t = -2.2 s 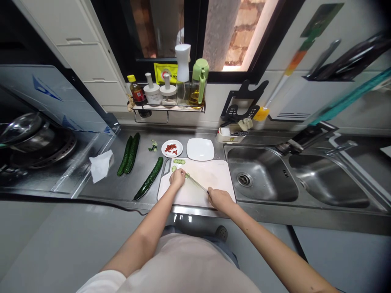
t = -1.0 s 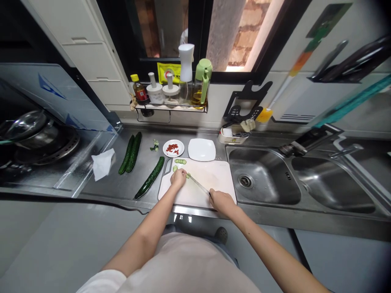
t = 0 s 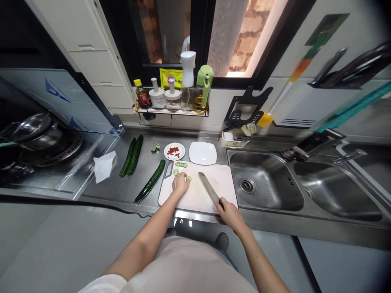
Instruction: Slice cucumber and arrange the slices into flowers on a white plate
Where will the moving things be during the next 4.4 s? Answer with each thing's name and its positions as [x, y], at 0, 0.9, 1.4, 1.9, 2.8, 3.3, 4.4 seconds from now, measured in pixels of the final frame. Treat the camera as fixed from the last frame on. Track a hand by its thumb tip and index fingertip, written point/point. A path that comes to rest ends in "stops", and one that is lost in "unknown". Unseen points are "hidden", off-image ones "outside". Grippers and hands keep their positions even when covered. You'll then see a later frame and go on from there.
cucumber slice: [189, 178] [186, 179] [176, 173] [176, 173] hidden hidden [175, 174]
cucumber slice: hidden hidden hidden hidden [186, 165] [186, 165] [190, 181]
left hand: [187, 178]/[186, 176] [186, 179]/[185, 180] [175, 174]/[174, 173] [174, 175]/[174, 174] [184, 166]/[185, 164] [185, 166]/[186, 164] [187, 180]/[188, 178]

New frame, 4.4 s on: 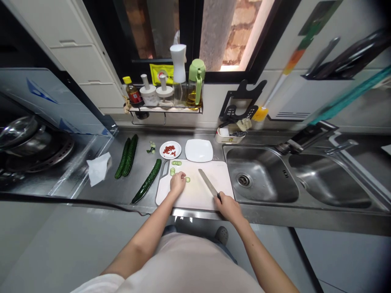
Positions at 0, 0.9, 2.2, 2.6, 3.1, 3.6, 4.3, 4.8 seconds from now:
kitchen knife with black handle: [211, 187] [203, 196] [200, 195] [199, 193] [199, 193] [201, 192] stops
right hand: [216, 197]/[218, 199] [210, 207]/[212, 210] [207, 204]/[208, 206] [207, 204]/[208, 204] [206, 204]/[207, 204] [208, 202]/[209, 201] stops

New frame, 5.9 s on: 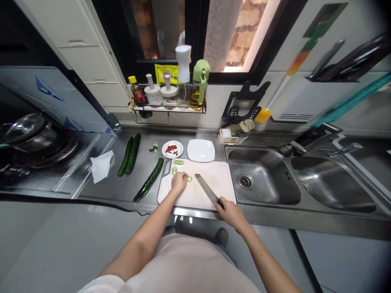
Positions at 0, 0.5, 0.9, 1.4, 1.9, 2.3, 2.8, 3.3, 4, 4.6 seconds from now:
kitchen knife with black handle: [210, 192] [215, 186] [215, 186] [213, 184] [211, 185] [211, 184] [211, 184] [211, 184] [211, 185] [205, 194]
cucumber slice: [189, 179] [190, 179] [189, 179] [182, 176] [175, 173] hidden hidden hidden [174, 172] [174, 172]
cucumber slice: hidden hidden hidden hidden hidden hidden [182, 163] [187, 169] [189, 177] [189, 178]
left hand: [185, 177]/[187, 177] [188, 179]/[188, 175] [188, 179]/[188, 178] [181, 176]/[180, 176] [172, 175]/[172, 173] [175, 169]/[176, 165] [180, 164]/[181, 161] [186, 169]/[186, 167] [186, 176]/[187, 174] [185, 176]/[186, 175]

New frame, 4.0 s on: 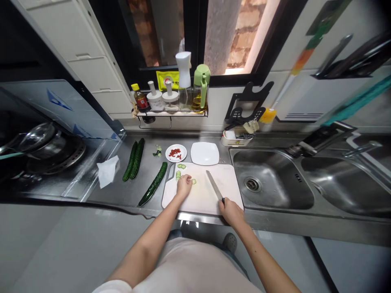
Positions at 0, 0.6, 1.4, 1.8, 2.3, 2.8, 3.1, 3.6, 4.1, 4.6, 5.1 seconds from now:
kitchen knife with black handle: [216, 189] [210, 198] [210, 199] [207, 197] [207, 196] [207, 196] [208, 193] stops
right hand: [221, 200]/[223, 204] [216, 208]/[220, 212] [217, 209]/[220, 213] [215, 207]/[218, 209] [214, 207]/[217, 209] [214, 205]/[216, 208] [215, 204]/[217, 206] [217, 201]/[220, 202] [217, 202]/[219, 203] [217, 199]/[221, 200] [219, 202]/[222, 203]

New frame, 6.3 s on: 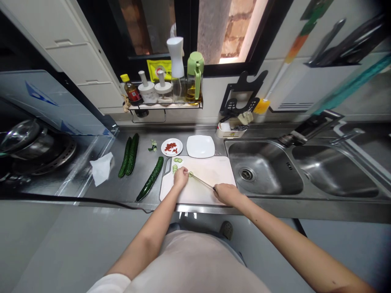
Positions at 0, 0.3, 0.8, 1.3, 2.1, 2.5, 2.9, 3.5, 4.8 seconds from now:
kitchen knife with black handle: [206, 184] [208, 186] [214, 186] [217, 179] [218, 178] [218, 179] [218, 179] [217, 178] [210, 193]
cucumber slice: [191, 174] [190, 174] [191, 174] [191, 174] [174, 172] stops
cucumber slice: hidden hidden hidden [180, 160] [180, 160] [180, 160] [180, 160] [192, 176] [192, 176]
left hand: [186, 173]/[188, 171] [185, 173]/[187, 171] [185, 173]/[188, 172] [189, 174]/[190, 173] [172, 176]/[172, 174] [177, 165]/[177, 162] [179, 161]/[179, 158] [192, 174]/[194, 173] [187, 174]/[190, 171]
right hand: [215, 191]/[217, 192] [217, 194]/[220, 195] [218, 197]/[221, 199] [221, 191]/[223, 193] [221, 191]/[222, 193] [222, 191]/[222, 193] [222, 190]/[223, 193] [222, 190]/[222, 193] [217, 202]/[220, 205]

